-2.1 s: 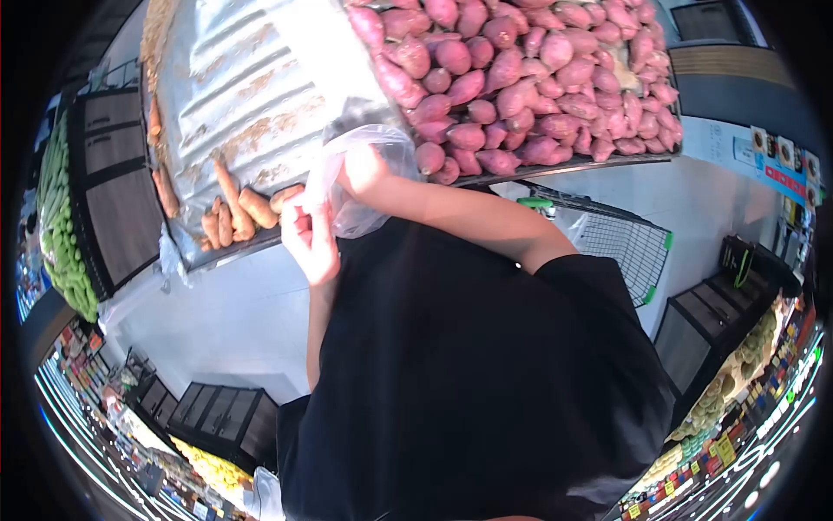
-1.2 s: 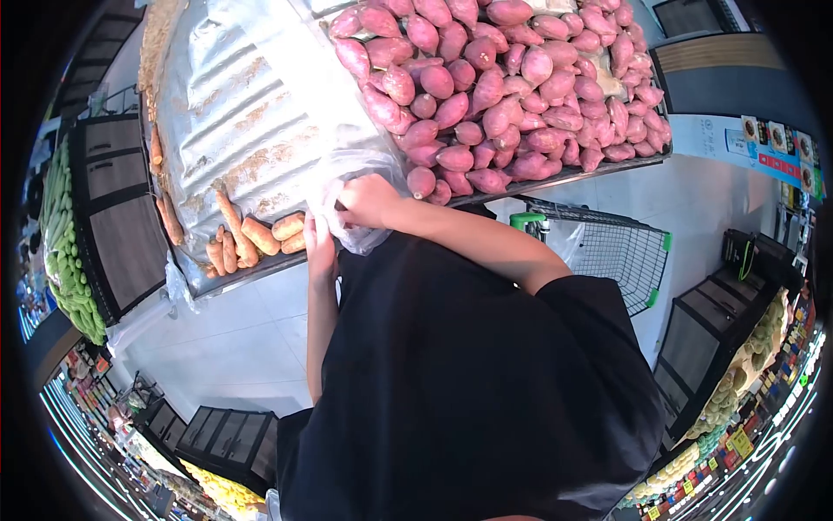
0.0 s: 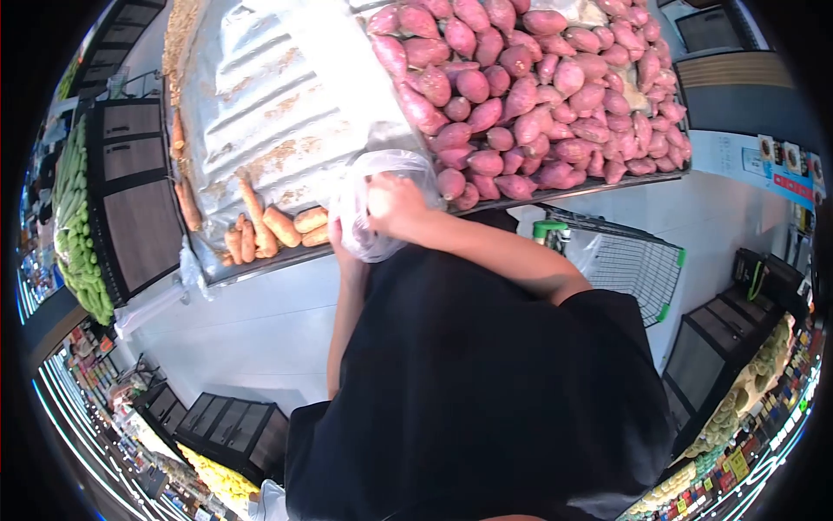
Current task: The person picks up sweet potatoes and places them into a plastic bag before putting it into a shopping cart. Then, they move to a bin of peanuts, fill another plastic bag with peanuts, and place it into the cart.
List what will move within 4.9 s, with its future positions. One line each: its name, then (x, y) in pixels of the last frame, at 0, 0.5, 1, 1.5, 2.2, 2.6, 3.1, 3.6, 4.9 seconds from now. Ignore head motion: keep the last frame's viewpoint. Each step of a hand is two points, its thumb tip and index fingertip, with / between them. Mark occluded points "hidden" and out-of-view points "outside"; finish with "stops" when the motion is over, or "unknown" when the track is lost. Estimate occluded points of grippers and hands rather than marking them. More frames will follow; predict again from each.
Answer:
clear plastic produce bag: (381, 202) (363, 191) (364, 210) (384, 206) (379, 206) (384, 201) (386, 199) (380, 204) (379, 204)
purple sweet potato: (515, 186) (515, 186) (515, 186) (515, 186) (515, 186) (530, 176) (540, 173) hidden hidden
left hand: (344, 211)/(347, 195) (299, 234)/(300, 221) (347, 233)/(348, 240) (354, 238)/(358, 242) (335, 230)/(342, 237) (336, 222)/(343, 237) (339, 224)/(346, 230) (355, 231)/(361, 233) (350, 226)/(358, 234)
right hand: (365, 213)/(369, 198) (462, 91)/(477, 56) (381, 182)/(377, 172) (384, 217)/(382, 207) (368, 231)/(362, 209) (517, 193)/(540, 170) (527, 192)/(564, 156) (396, 216)/(388, 205) (483, 105)/(488, 102)

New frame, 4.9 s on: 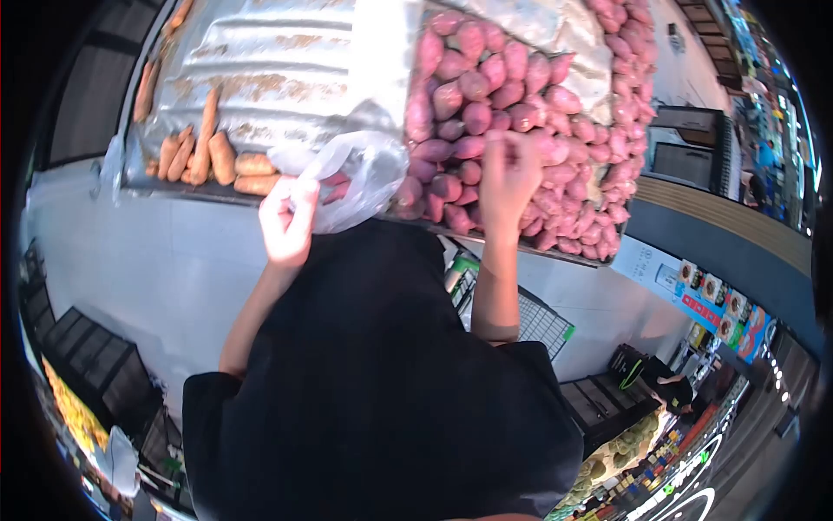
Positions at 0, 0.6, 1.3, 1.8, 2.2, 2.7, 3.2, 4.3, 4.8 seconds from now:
clear plastic produce bag: (349, 180) (339, 187) (334, 192) (335, 189) (351, 188) (348, 189) (331, 197) (306, 227) (349, 217)
purple sweet potato: (562, 99) (562, 99) (562, 99) (562, 99) (524, 96) (557, 101) (557, 101) hidden hidden
left hand: (311, 188)/(313, 200) (323, 196)/(321, 210) (306, 201)/(314, 207) (301, 189)/(305, 199) (307, 186)/(313, 195) (305, 185)/(311, 192) (321, 208)/(319, 220) (198, 200)/(215, 168) (353, 172)/(372, 166)
right hand: (487, 140)/(491, 140) (338, 194)/(343, 187) (339, 198)/(339, 199) (338, 216)/(335, 204) (527, 104)/(533, 96) (392, 158)/(401, 164) (318, 185)/(318, 175) (365, 161)/(375, 130) (403, 280)/(401, 261)

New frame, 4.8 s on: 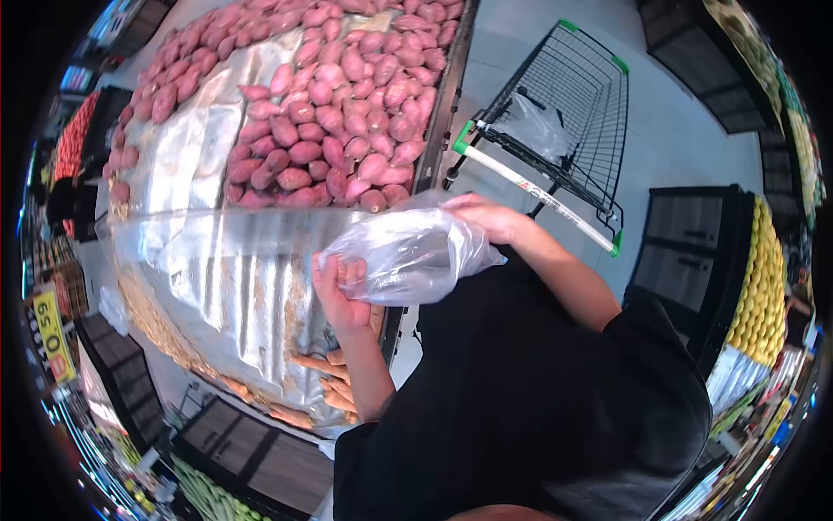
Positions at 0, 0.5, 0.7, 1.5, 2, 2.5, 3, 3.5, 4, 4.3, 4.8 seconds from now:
clear plastic produce bag: (410, 253) (551, 140) (574, 136) (289, 75) stops
shopping cart with green trim: (560, 130) (560, 130) (560, 130) (567, 102) (576, 54) (565, 16) outside outside outside outside outside
left hand: (329, 261)/(329, 245) (424, 152)/(415, 149) (568, 152)/(559, 122) (514, 113)/(510, 108) (540, 76)/(528, 75) (539, 44)/(527, 35) (529, 28)/(520, 21) (528, 16)/(519, 12) outside outside outside
right hand: (447, 215)/(434, 214) (608, 149)/(601, 148) (613, 143)/(607, 144) (616, 166)/(628, 158) (622, 136)/(627, 129) (618, 84)/(618, 80) (605, 52)/(604, 48) (588, 19)/(585, 16) outside outside outside

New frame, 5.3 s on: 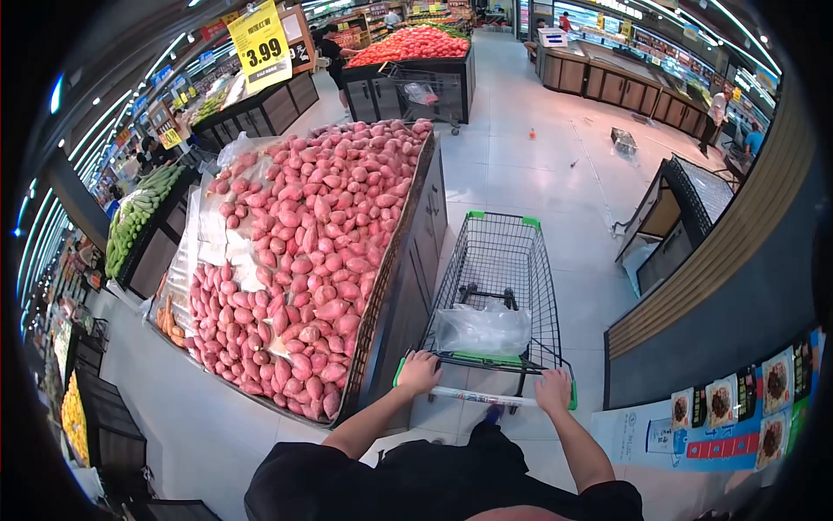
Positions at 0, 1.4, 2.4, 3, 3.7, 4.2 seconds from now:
shopping cart with green trim: (495, 297) (489, 199) (486, 165) (488, 145) (486, 132) (485, 124)
left hand: (441, 373)/(436, 359) (454, 248)/(449, 244) (453, 204)/(451, 198) (459, 184)/(454, 181) (462, 165)/(457, 163) (464, 151)/(459, 150)
right hand: (538, 382)/(542, 374) (534, 255)/(536, 251) (527, 210)/(528, 207) (524, 185)/(525, 185) (521, 166)/(522, 165) (518, 149)/(518, 149)

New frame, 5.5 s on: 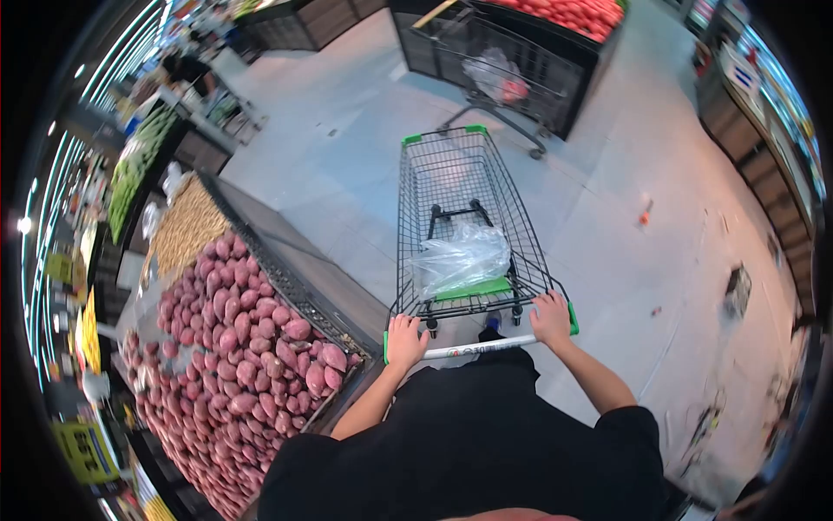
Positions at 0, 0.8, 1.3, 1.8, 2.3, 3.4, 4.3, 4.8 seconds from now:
shopping cart with green trim: (462, 228) (388, 202) (346, 189) (313, 179) (298, 167) (269, 141) (261, 137) (259, 137)
left hand: (426, 333)/(417, 319) (408, 303)/(396, 297) (378, 270)/(366, 268) (347, 248)/(336, 249) (322, 230)/(312, 231) (279, 195)/(277, 198) (268, 187)/(257, 185) (268, 187)/(262, 189)
right hand: (533, 312)/(534, 301) (488, 233)/(486, 225) (441, 194)/(437, 188) (403, 175)/(400, 171) (374, 159)/(372, 157) (327, 133)/(329, 133) (315, 130)/(313, 125) (311, 127)/(311, 122)

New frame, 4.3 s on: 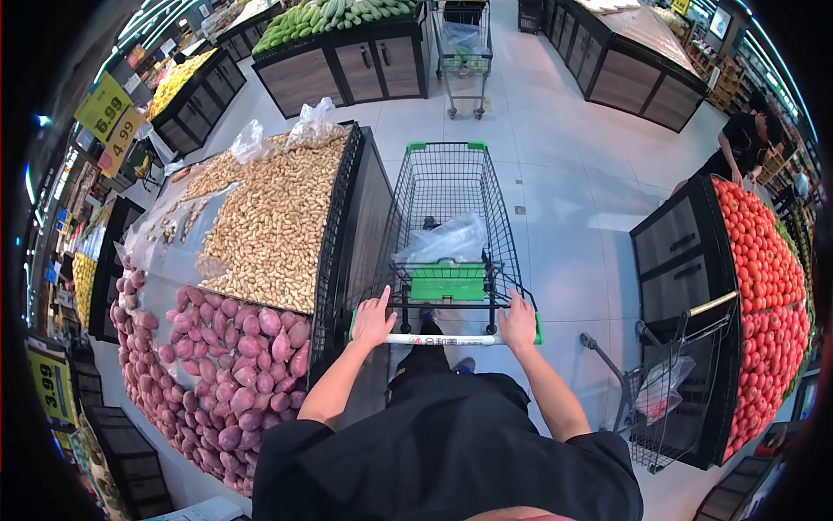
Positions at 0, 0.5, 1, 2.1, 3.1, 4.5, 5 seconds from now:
shopping cart with green trim: (449, 232) (448, 227) (447, 218) (437, 167) (434, 137) (431, 114) (431, 114)
clear plastic bag of peanuts: (314, 126) (314, 126) (314, 126) (314, 126) (314, 126) (336, 99) (399, 107)
left hand: (394, 314)/(386, 291) (393, 308)/(387, 296) (393, 293)/(387, 285) (398, 224)/(392, 217) (364, 145)/(345, 129) (298, 100)/(309, 93) (379, 112)/(392, 113)
right hand: (503, 311)/(509, 299) (504, 304)/(510, 295) (502, 290)/(507, 280) (497, 218)/(499, 214) (478, 167)/(480, 162) (409, 111)/(411, 101) (413, 104)/(409, 101)

